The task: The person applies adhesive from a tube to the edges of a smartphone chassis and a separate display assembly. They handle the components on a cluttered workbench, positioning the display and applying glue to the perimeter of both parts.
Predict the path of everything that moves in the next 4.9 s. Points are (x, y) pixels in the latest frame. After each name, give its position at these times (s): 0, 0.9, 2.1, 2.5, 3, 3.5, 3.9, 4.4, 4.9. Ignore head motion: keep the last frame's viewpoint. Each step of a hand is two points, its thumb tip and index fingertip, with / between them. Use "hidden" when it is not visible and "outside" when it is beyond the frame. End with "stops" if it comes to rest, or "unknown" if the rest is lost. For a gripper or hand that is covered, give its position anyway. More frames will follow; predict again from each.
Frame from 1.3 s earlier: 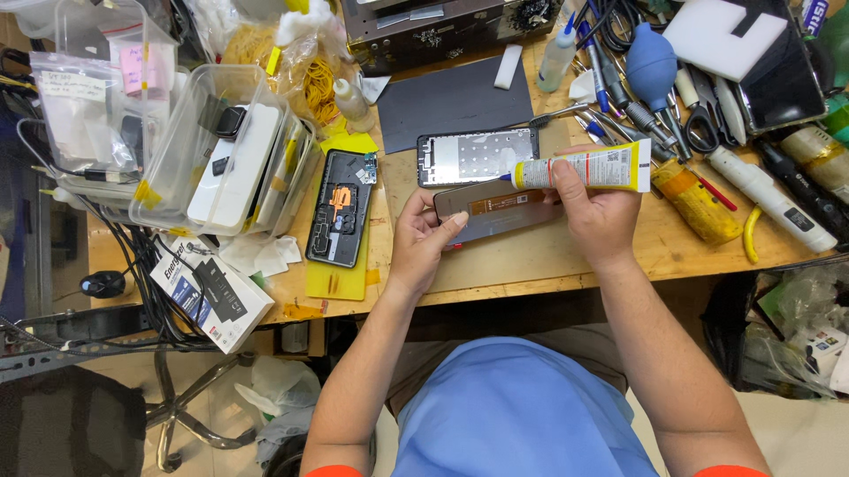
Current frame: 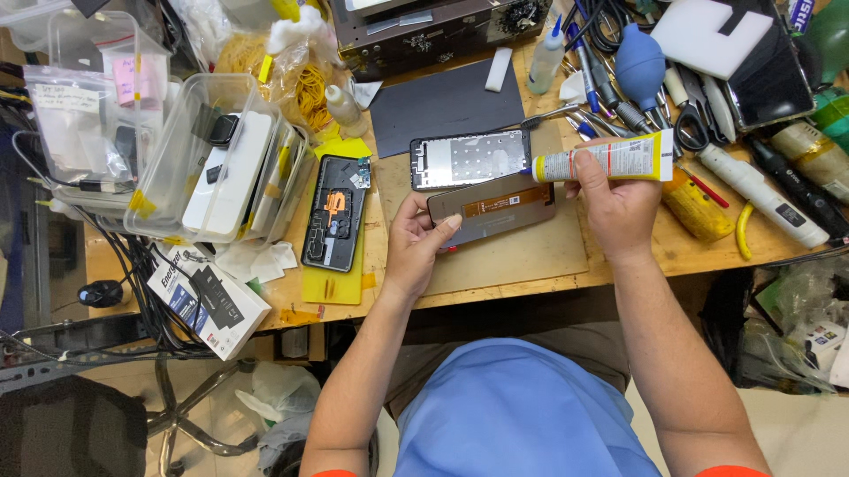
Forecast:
yellow T7000 glue tube: (604, 160) (623, 156) (647, 153) (702, 118) (654, 22) (676, 42) (696, 59) (758, 123) (689, 130)
phone display assembly with orange flex cable: (491, 209) (490, 206) (490, 205) (484, 201) (474, 210) (472, 215) (479, 222) (485, 229) (485, 229)
left hand: (459, 214)/(441, 211) (458, 215)/(440, 210) (456, 213)/(438, 208) (445, 218)/(426, 213) (434, 224)/(415, 221) (437, 224)/(417, 222) (431, 216)/(420, 225) (588, 129)/(580, 136) (570, 110)/(571, 84)
right hand: (584, 153)/(582, 152) (604, 148)/(601, 151) (625, 140)/(625, 145) (757, 85)/(699, 99) (636, 53)/outside unknown

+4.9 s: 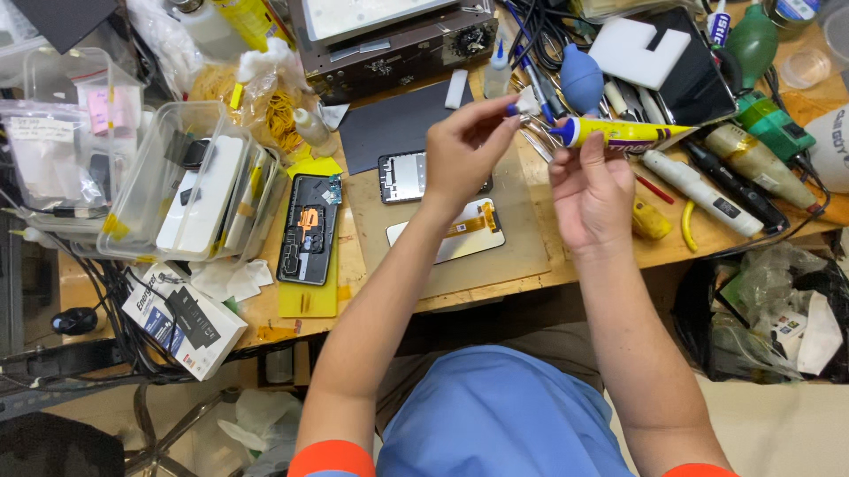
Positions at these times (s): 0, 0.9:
yellow T7000 glue tube: (621, 134) (485, 164)
small glue tube cap: (513, 110) (420, 170)
left hand: (516, 121)/(514, 98) (409, 176)/(410, 178)
right hand: (590, 131)/(587, 122) (471, 153)/(451, 162)

